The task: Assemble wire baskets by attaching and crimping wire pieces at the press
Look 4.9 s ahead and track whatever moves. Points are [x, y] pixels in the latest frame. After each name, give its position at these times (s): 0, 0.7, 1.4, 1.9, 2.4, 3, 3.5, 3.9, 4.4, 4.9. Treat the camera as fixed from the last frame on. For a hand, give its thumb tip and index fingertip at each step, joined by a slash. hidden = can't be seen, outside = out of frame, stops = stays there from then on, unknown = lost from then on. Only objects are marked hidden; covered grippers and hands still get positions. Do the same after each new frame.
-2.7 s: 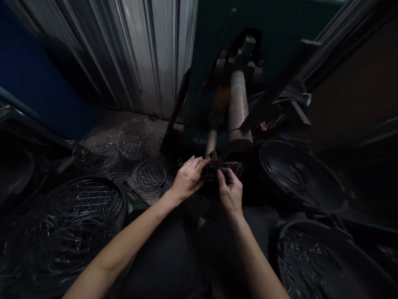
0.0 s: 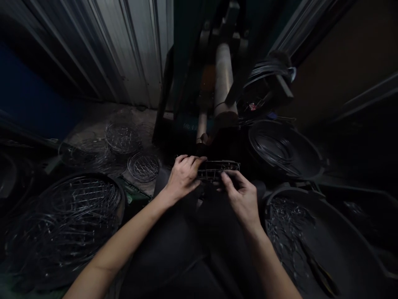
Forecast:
round wire basket frame: [211, 172] [205, 159] [204, 153] [203, 151] [204, 160] [208, 201] [214, 198] [214, 200] [206, 174] [206, 160]
small bent wire piece: [220, 174] [210, 155] [209, 150] [209, 148] hidden hidden hidden hidden hidden hidden
small bent wire piece: hidden hidden hidden hidden hidden hidden [293, 237] [224, 199] [210, 171] [208, 156]
left hand: [199, 178]/[206, 160] [193, 166]/[201, 150] [193, 161]/[201, 145] [191, 157]/[200, 143] [193, 167]/[200, 149] [197, 209]/[193, 170] [201, 208]/[200, 174] [209, 210]/[214, 184] [198, 186]/[201, 161] [197, 171]/[200, 148]
right hand: [224, 175]/[221, 177] [210, 158]/[209, 160] [210, 153]/[209, 156] [210, 151]/[208, 153] [254, 180]/[256, 177] [274, 244]/[272, 246] [292, 234]/[292, 236] [226, 204]/[227, 205] [209, 175]/[210, 179] [208, 162]/[208, 166]

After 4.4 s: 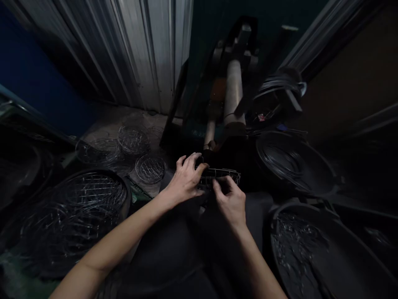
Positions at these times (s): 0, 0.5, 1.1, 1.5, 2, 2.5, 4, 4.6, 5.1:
round wire basket frame: [211, 179] [212, 165] [212, 160] [212, 158] [212, 169] [208, 210] [225, 236] [214, 237] [214, 237]
small bent wire piece: [215, 176] [214, 162] [214, 157] [215, 159] hidden hidden hidden hidden hidden
left hand: [202, 190]/[207, 166] [202, 175]/[207, 153] [203, 169]/[209, 146] [203, 165]/[209, 146] [204, 180]/[210, 157] [178, 220]/[192, 210] [200, 209]/[183, 186] [78, 222]/[80, 213] [70, 202]/[63, 204]
right hand: [214, 180]/[215, 184] [214, 167]/[214, 171] [214, 161]/[214, 165] [215, 161]/[214, 165] [271, 202]/[275, 198] [281, 227]/[279, 224] [318, 258]/[310, 250] unknown

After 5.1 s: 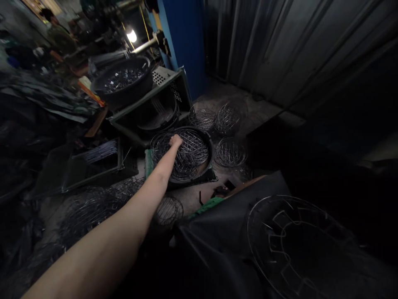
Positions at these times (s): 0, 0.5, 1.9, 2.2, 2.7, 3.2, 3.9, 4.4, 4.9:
round wire basket frame: [308, 252] [308, 252] [324, 252] [328, 255] [325, 250] [334, 254] [326, 250] [320, 247] [319, 251]
round wire grate with parallel bars: [187, 149] [220, 126] [326, 253] [332, 256] [332, 253] [339, 257] [329, 252] [323, 248] [324, 257]
left hand: [183, 138]/[179, 137] [210, 120]/[208, 119] [305, 207]/[320, 203] [312, 210]/[325, 207] [312, 209]/[317, 201] [335, 213]/[336, 190] [326, 212]/[327, 190] [324, 213]/[329, 180] [320, 194]/[302, 169]

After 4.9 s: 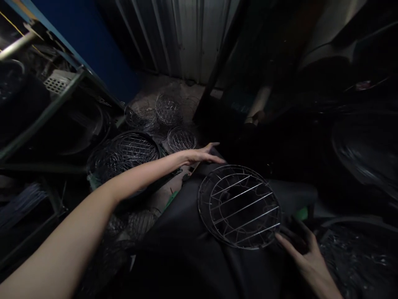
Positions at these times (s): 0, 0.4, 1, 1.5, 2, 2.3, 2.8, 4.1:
round wire basket frame: [239, 206] [236, 206] [237, 209] [238, 209] [256, 188] [265, 173] [266, 176] [262, 170]
round wire grate with parallel bars: [244, 208] [242, 205] [242, 209] [243, 207] [258, 191] [267, 175] [269, 175] [271, 166]
left hand: [224, 163]/[218, 144] [232, 179]/[229, 148] [226, 186]/[229, 155] [229, 186]/[228, 152] [230, 165]/[228, 126] [241, 146]/[238, 107] [241, 148]/[234, 108] [249, 133]/[235, 107]
right hand: [276, 229]/[291, 216] [276, 229]/[290, 214] [277, 237]/[297, 216] [274, 237]/[297, 216] [304, 216]/[347, 194] [315, 201]/[363, 179] [320, 200]/[365, 179] [330, 171]/[353, 157]

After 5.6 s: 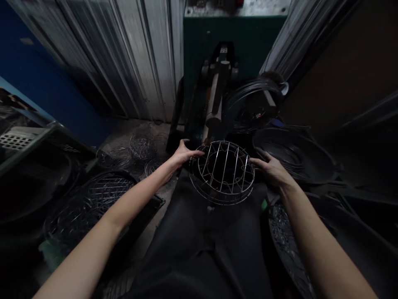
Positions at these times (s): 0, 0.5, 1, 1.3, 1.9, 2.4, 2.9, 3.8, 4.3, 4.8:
round wire basket frame: [222, 174] [222, 175] [217, 175] [212, 186] [183, 195] [182, 193] [183, 192] [184, 175] [188, 169] [187, 167]
round wire grate with parallel bars: [226, 168] [225, 168] [220, 169] [213, 183] [183, 192] [182, 191] [182, 191] [185, 173] [187, 164] [187, 160]
left hand: [205, 153]/[191, 140] [204, 153]/[191, 140] [203, 153]/[190, 137] [190, 174]/[179, 154] [163, 185]/[153, 173] [161, 186]/[151, 175] [162, 186]/[150, 175] [160, 173]/[144, 162] [162, 164]/[147, 156] [163, 159]/[149, 153]
right hand: [248, 159]/[253, 148] [248, 161]/[253, 149] [245, 166]/[253, 155] [238, 178]/[252, 161] [219, 183]/[222, 175] [206, 188]/[212, 179] [205, 187]/[210, 178] [209, 171]/[212, 161] [210, 157]/[212, 149] [210, 154]/[212, 147]

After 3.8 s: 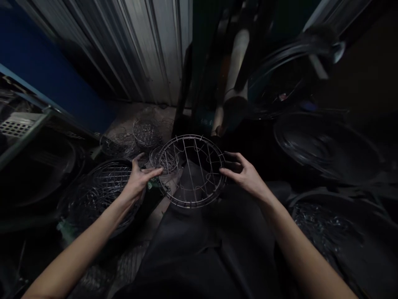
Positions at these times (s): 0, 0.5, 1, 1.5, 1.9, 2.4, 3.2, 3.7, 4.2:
round wire basket frame: [190, 172] [195, 165] [193, 162] [193, 161] [192, 160] [194, 160] [182, 204] [190, 216] [210, 223]
round wire grate with parallel bars: [191, 169] [193, 158] [193, 154] [192, 152] [192, 152] [194, 152] [193, 202] [186, 216] hidden
left hand: [162, 169]/[144, 154] [164, 159]/[148, 148] [165, 152]/[150, 144] [164, 150]/[150, 142] [165, 151]/[150, 143] [167, 154]/[151, 144] [171, 200]/[166, 169] [194, 206]/[184, 176] [228, 191]/[224, 181]
right hand: [220, 169]/[223, 155] [222, 152]/[224, 141] [222, 147]/[224, 139] [221, 145]/[223, 137] [221, 146]/[223, 137] [222, 145]/[231, 129] [242, 196]/[246, 182] [195, 231]/[180, 226] [193, 218]/[189, 218]

